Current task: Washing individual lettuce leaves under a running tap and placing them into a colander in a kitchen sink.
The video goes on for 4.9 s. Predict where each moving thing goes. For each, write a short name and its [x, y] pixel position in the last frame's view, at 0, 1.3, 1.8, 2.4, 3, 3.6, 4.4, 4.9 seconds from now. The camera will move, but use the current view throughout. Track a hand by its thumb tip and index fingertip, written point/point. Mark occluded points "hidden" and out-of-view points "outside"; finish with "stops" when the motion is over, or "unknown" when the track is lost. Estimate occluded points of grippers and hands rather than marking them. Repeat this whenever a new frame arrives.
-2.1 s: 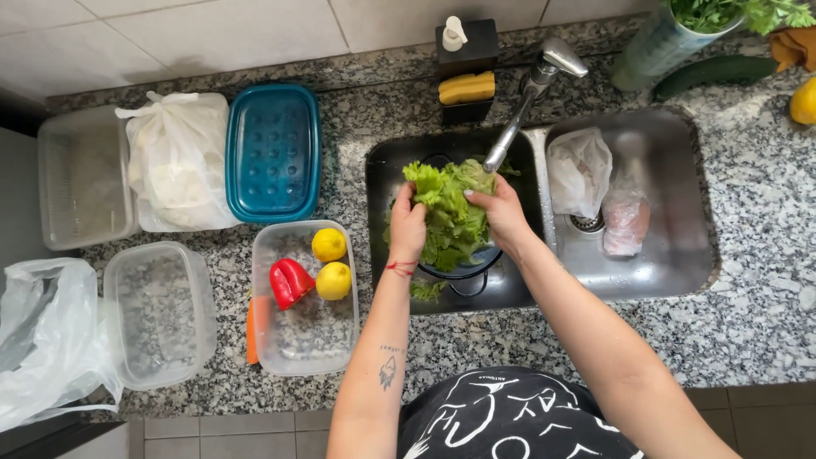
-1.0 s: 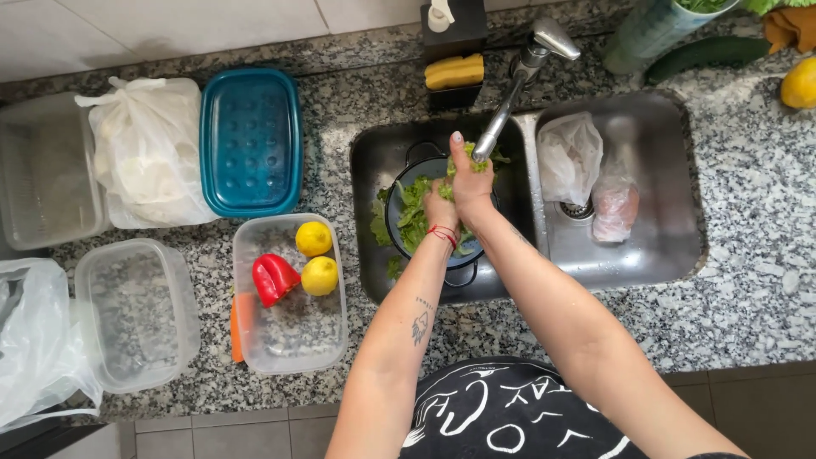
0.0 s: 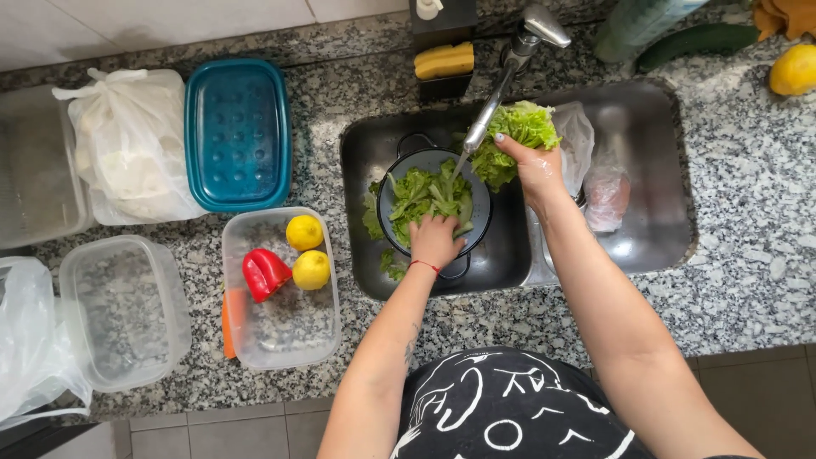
bunch of green lettuce leaves: [516, 138] [440, 176] [455, 174] [445, 168] [480, 173] [471, 177] [462, 190] [471, 184]
loose green lettuce leaves: [430, 200] [423, 219] stops
left hand: [461, 241]/[456, 227] [415, 172]/[419, 167] [387, 192]/[387, 189] [395, 216]/[399, 213] [394, 169]/[392, 165] [465, 185]/[455, 177] [438, 183]/[433, 155] [412, 161]/[409, 161]
right hand: [491, 138]/[512, 123] [423, 190]/[428, 157] [457, 174]/[454, 151] [445, 182]/[448, 142] [477, 186]/[491, 159] [459, 178]/[463, 170] [456, 194]/[458, 173] [477, 182]/[479, 167]

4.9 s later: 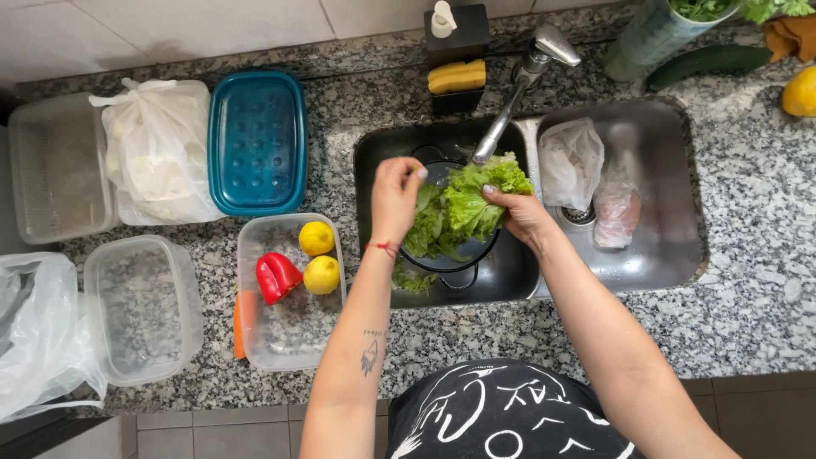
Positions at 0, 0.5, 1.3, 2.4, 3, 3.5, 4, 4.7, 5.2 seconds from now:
bunch of green lettuce leaves: [482, 194] [483, 195] [484, 203] [477, 196] [447, 177] [505, 172] [504, 175] [530, 170] [514, 181]
loose green lettuce leaves: [431, 226] [431, 226] [431, 226] [431, 226] [431, 226] [446, 207] [443, 215] [438, 209] [445, 210]
left hand: [424, 169]/[422, 168] [461, 200]/[456, 194] [426, 177]/[427, 180] [456, 197]/[455, 196] [396, 241]/[395, 236] [450, 233]/[442, 209] [418, 204]/[403, 184] [471, 219]/[462, 201] [437, 191]/[431, 176]
right hand: [488, 192]/[490, 177] [482, 191]/[487, 170] [489, 196]/[485, 187] [486, 180]/[472, 177] [444, 185]/[442, 159] [510, 168]/[508, 148] [496, 169]/[506, 150] [517, 165]/[536, 144] [503, 178]/[519, 159]

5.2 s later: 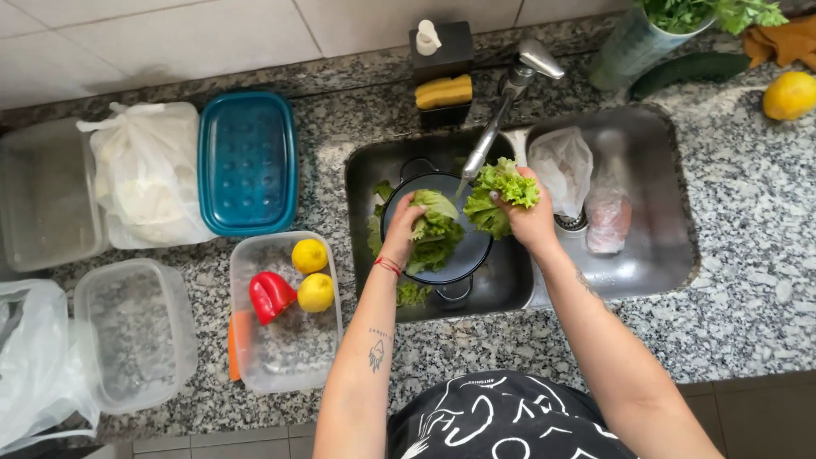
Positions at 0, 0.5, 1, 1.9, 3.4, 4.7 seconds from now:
bunch of green lettuce leaves: [501, 195] [505, 199] [503, 197] [459, 206] [435, 246] [451, 240]
left hand: [425, 207]/[420, 192] [439, 217]/[423, 206] [428, 224]/[427, 199] [463, 234]/[471, 221] [422, 229]/[420, 228] [398, 206]/[397, 199]
right hand: [490, 193]/[505, 173] [495, 197]/[511, 176] [490, 195]/[510, 174] [461, 217]/[463, 209] [449, 202]/[429, 219] [447, 239]/[448, 218]

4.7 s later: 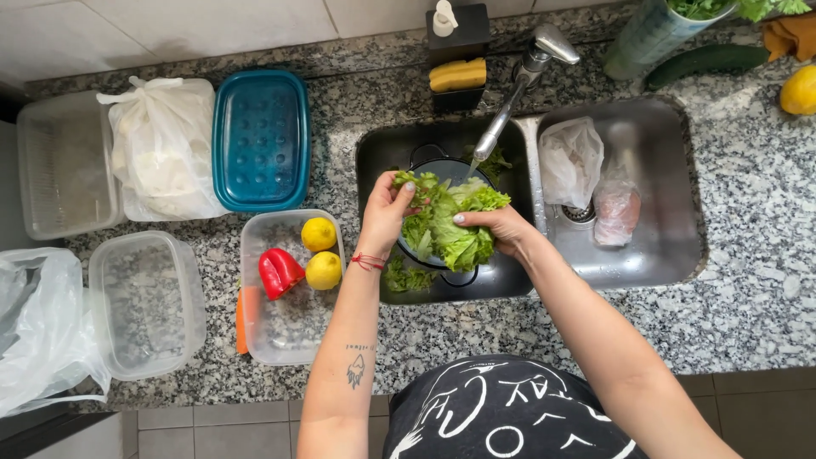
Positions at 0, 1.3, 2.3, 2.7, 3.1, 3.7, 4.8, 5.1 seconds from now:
bunch of green lettuce leaves: [462, 222] [484, 198] [500, 177] [498, 181] [477, 184] [504, 169] [497, 190] [474, 200]
left hand: [410, 184]/[410, 177] [379, 176]/[363, 165] [413, 215]/[413, 207] [418, 221]/[418, 198] [468, 176]/[456, 153] [434, 208]/[429, 195] [449, 175]/[433, 162] [457, 170]/[449, 157]
right hand: [457, 220]/[459, 201] [476, 190]/[483, 179] [485, 176]/[508, 154] [485, 182]/[504, 162] [452, 204]/[463, 174] [486, 164]/[508, 146] [474, 184]/[494, 169] [457, 196]/[478, 169]

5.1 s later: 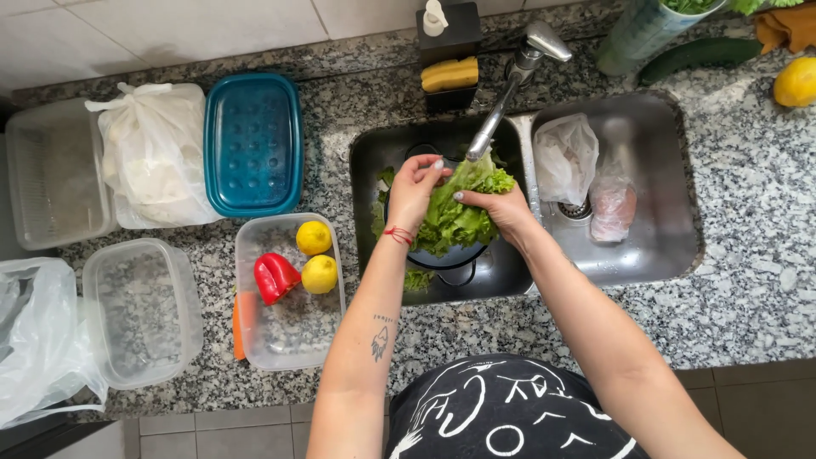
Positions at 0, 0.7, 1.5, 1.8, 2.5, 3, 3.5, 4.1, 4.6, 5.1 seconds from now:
bunch of green lettuce leaves: [467, 201] [467, 199] [460, 183] [499, 162] [507, 186] [468, 186] [508, 170] [520, 175] stops
left hand: [449, 171]/[441, 159] [415, 164]/[421, 162] [453, 235]/[460, 200] [419, 243]/[428, 237] [439, 189]/[432, 182] [457, 183]/[452, 174] [429, 213]/[433, 200] [424, 208]/[410, 179] [429, 210]/[427, 201] [428, 229]/[418, 208]
right hand: [449, 198]/[470, 170] [459, 193]/[466, 171] [445, 175]/[462, 160] [484, 158]/[507, 143] [493, 178]/[512, 164] [447, 184]/[460, 163] [494, 162]/[518, 141] [507, 165]/[531, 146] [508, 170]/[531, 150] [505, 171]/[528, 153]

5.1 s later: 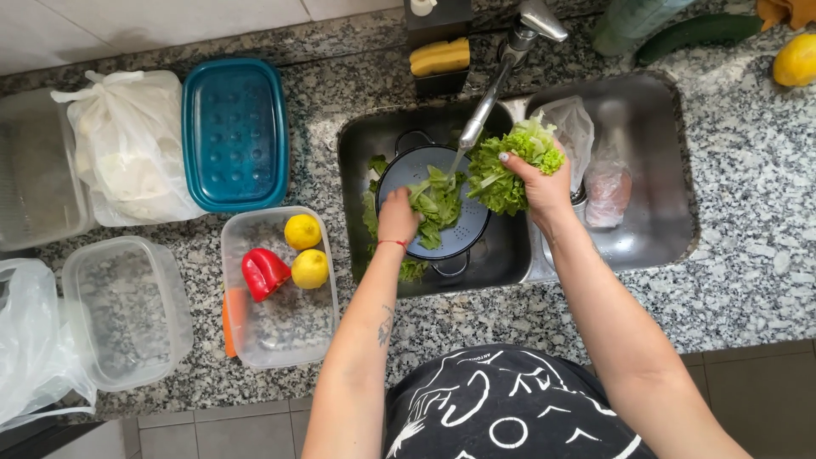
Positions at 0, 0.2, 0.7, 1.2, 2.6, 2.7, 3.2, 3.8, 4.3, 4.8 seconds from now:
bunch of green lettuce leaves: [514, 166] [513, 167] [513, 166] [519, 167] [452, 197] [450, 198] [460, 175] [465, 172] [485, 178] [503, 180]
loose green lettuce leaves: [433, 204] [435, 204] [431, 201] [425, 193] hidden hidden [412, 200] [431, 199] [430, 198] [444, 197]
left hand: [420, 217]/[409, 195] [420, 226]/[415, 215] [404, 199]/[408, 183] [443, 220]/[441, 208] [425, 173]/[424, 169] [422, 176]/[422, 173] [390, 254]/[377, 251] [402, 212]/[403, 186] [440, 243]/[456, 247] [435, 173]/[424, 174]
right hand: [497, 156]/[521, 137] [498, 158]/[522, 138] [497, 157]/[523, 138] [505, 158]/[532, 135] [436, 189]/[436, 169] [437, 189]/[436, 170] [452, 159]/[462, 140] [458, 174]/[467, 149] [479, 170]/[492, 151] [494, 177]/[506, 160]

